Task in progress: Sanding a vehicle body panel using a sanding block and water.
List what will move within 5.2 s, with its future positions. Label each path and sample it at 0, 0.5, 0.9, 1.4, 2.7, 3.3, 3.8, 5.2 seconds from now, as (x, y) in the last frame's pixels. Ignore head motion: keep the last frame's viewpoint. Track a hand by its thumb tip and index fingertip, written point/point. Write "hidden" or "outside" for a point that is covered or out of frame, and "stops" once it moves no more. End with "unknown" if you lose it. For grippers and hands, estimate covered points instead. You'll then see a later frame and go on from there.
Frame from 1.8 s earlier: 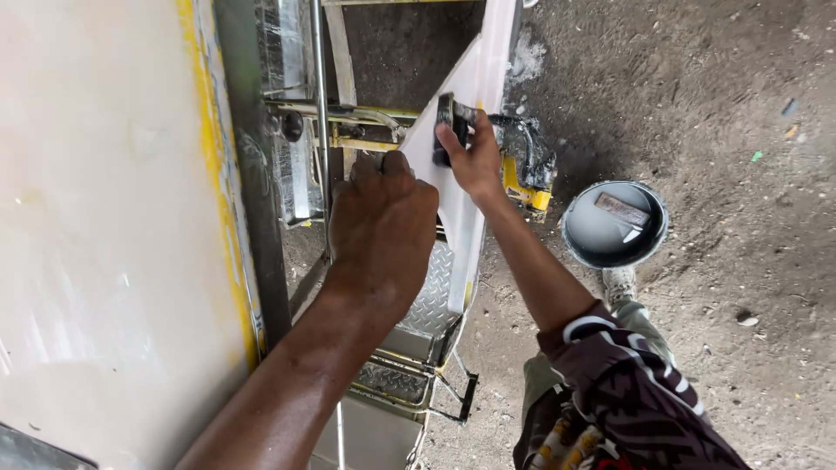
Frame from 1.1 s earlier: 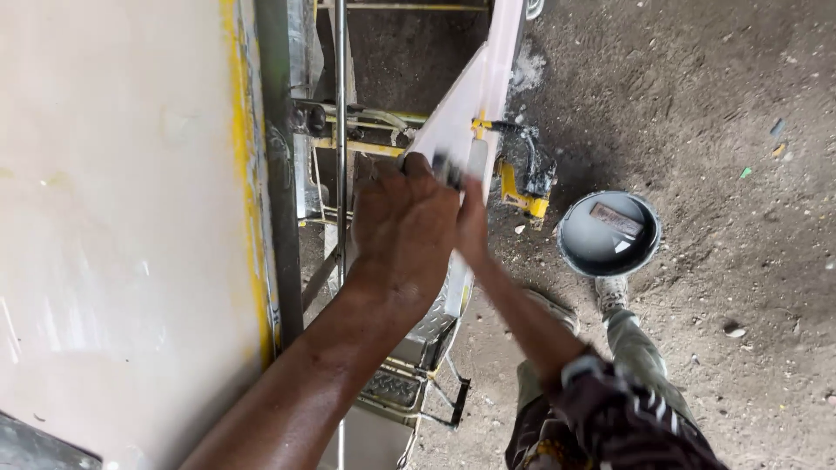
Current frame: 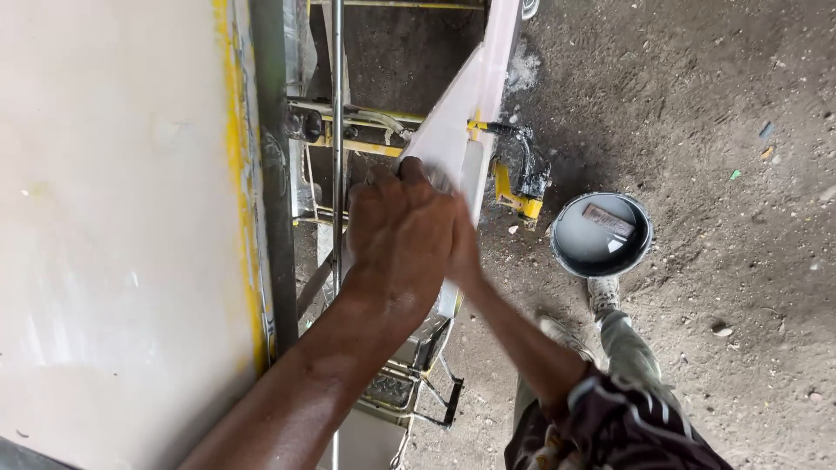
black sanding block: (441, 185) (434, 242) (428, 240) (433, 240) hidden (445, 159) (458, 126) (438, 171)
wet grey rag: hidden (417, 177) (435, 197) (437, 194) (428, 186) hidden hidden hidden
left hand: (413, 236)/(404, 207) (414, 231)/(416, 214) (414, 229)/(418, 222) (419, 233)/(419, 228) (418, 242)/(417, 227) (410, 243)/(418, 227) (414, 236)/(419, 227) (409, 237)/(410, 222)
right hand: (433, 222)/(443, 194) (419, 239)/(436, 200) (411, 253)/(428, 214) (417, 241)/(429, 208) (406, 266)/(422, 223) (439, 169)/(448, 150) (449, 139)/(465, 117) (437, 188)/(442, 175)

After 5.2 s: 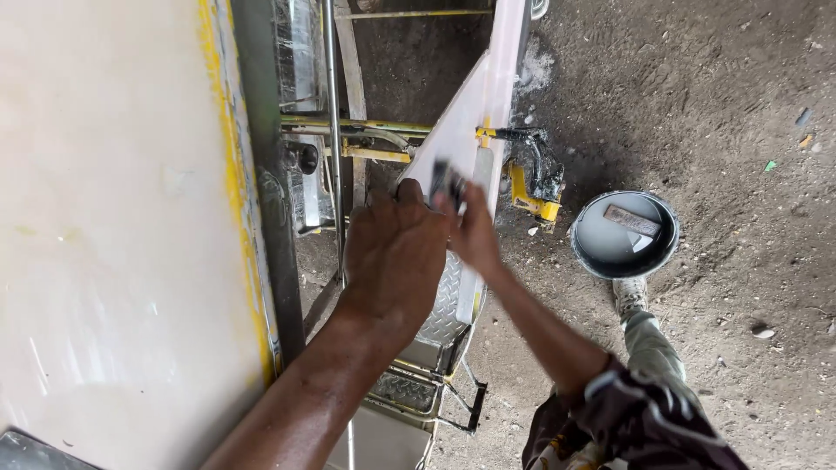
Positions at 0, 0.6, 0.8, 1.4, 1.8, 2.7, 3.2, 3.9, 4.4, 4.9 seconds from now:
black sanding block: (445, 184) (450, 230) (462, 176) (432, 279) (415, 294) (434, 267) (450, 227) (643, 266) (704, 261) (621, 238)
wet grey rag: hidden hidden hidden hidden hidden hidden hidden (452, 186) (663, 264) (637, 256)
left hand: (413, 254)/(414, 240) (420, 250)/(428, 236) (416, 251)/(420, 240) (416, 249)/(415, 238) (422, 232)/(419, 230) (414, 251)/(412, 225) (417, 240)/(411, 232) (444, 206)/(441, 204) (671, 271)/(653, 253) (614, 247)/(592, 241)
right hand: (445, 201)/(450, 188) (440, 243)/(450, 213) (457, 175)/(464, 176) (423, 277)/(435, 241) (409, 302)/(421, 267) (427, 268)/(435, 232) (440, 226)/(452, 195) (651, 265)/(644, 264) (701, 254)/(697, 259) (618, 248)/(624, 227)

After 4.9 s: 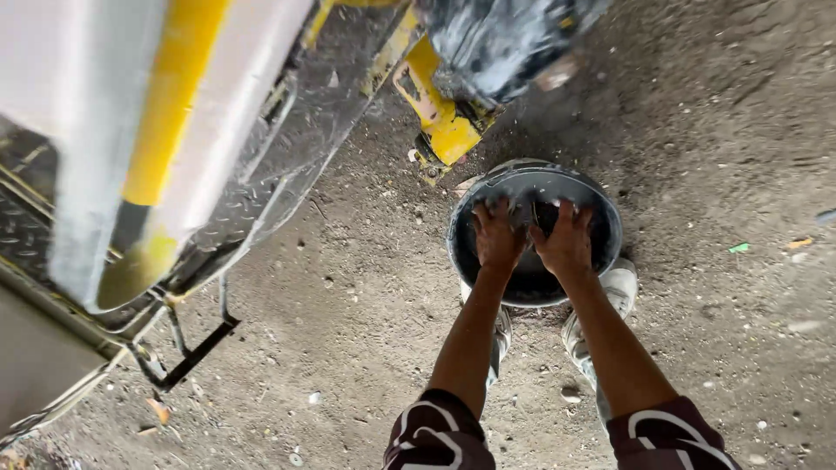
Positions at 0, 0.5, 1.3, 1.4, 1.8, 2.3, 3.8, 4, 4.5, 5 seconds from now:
black sanding block: (546, 217) (567, 227) hidden hidden hidden hidden hidden hidden hidden hidden
wet grey rag: (561, 290) (528, 231) hidden hidden hidden hidden hidden hidden hidden hidden
right hand: (530, 230)/(562, 201) (559, 226)/(585, 215) unknown

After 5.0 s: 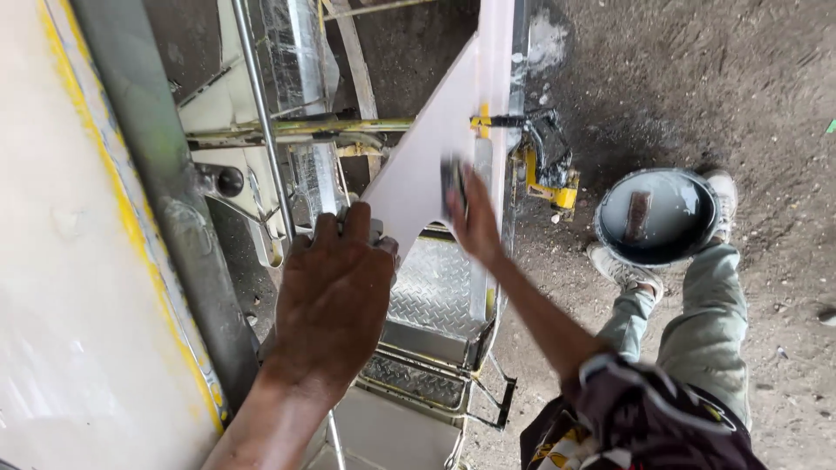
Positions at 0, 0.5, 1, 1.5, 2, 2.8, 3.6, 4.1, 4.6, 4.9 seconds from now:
black sanding block: (452, 187) (426, 173) (423, 149) (464, 74) (461, 50) (454, 97) (466, 149) (465, 205) (459, 220) (449, 156)
wet grey rag: (378, 232) (376, 232) (376, 242) (355, 253) (358, 244) (361, 249) (372, 247) (385, 251) (384, 256) hidden
left hand: (387, 265)/(377, 271) (382, 275)/(382, 258) (375, 290)/(379, 272) (389, 292)/(388, 274) (385, 269)/(379, 258) (391, 284)/(377, 274) (369, 287)/(366, 269) (378, 294)/(369, 273) (380, 298)/(373, 282) (379, 288)/(375, 278)
right hand: (451, 195)/(463, 162) (428, 189)/(439, 144) (427, 149)/(437, 111) (472, 70)/(460, 54) (470, 48)/(460, 60) (455, 98)/(460, 87) (463, 168)/(476, 145) (465, 213)/(474, 187) (451, 222)/(465, 200) (446, 167)/(449, 149)

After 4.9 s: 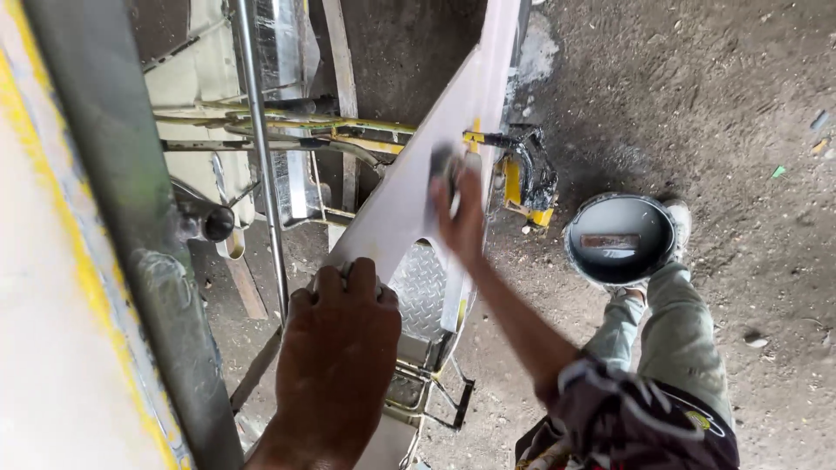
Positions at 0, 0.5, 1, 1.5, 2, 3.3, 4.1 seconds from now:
black sanding block: (444, 176) (423, 223) (432, 222) (453, 178) (456, 185) (461, 171) (462, 171)
right hand: (439, 188)/(445, 168) (428, 224)/(443, 193) (431, 235)/(443, 205) (458, 192)/(461, 169) (456, 183)/(469, 165) (457, 171)/(460, 161) (459, 177)/(466, 157)

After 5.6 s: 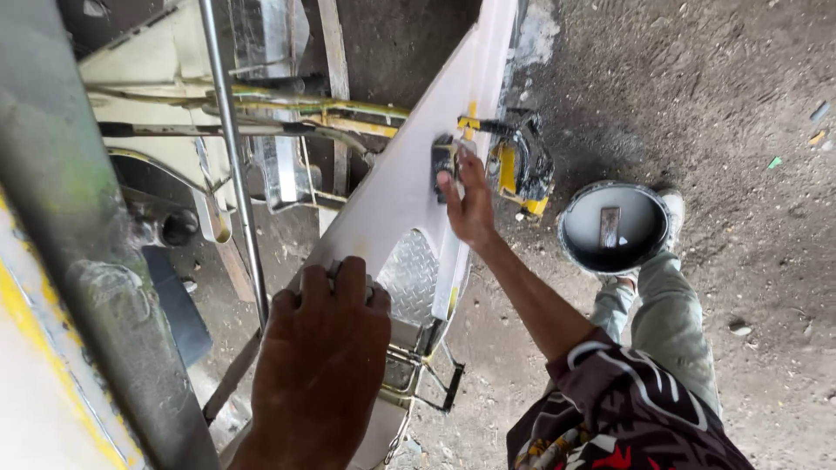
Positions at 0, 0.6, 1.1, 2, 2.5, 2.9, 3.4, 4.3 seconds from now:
black sanding block: (444, 167) (448, 164) (442, 165) (442, 169) (439, 162) (452, 164) (441, 164) (452, 151)
left hand: (364, 334)/(352, 314) (364, 335)/(353, 318) (364, 333)/(357, 311) (362, 336)/(355, 311) (359, 333)/(352, 306) (358, 336)/(351, 310) (351, 341)/(347, 311) (349, 325)/(348, 313)

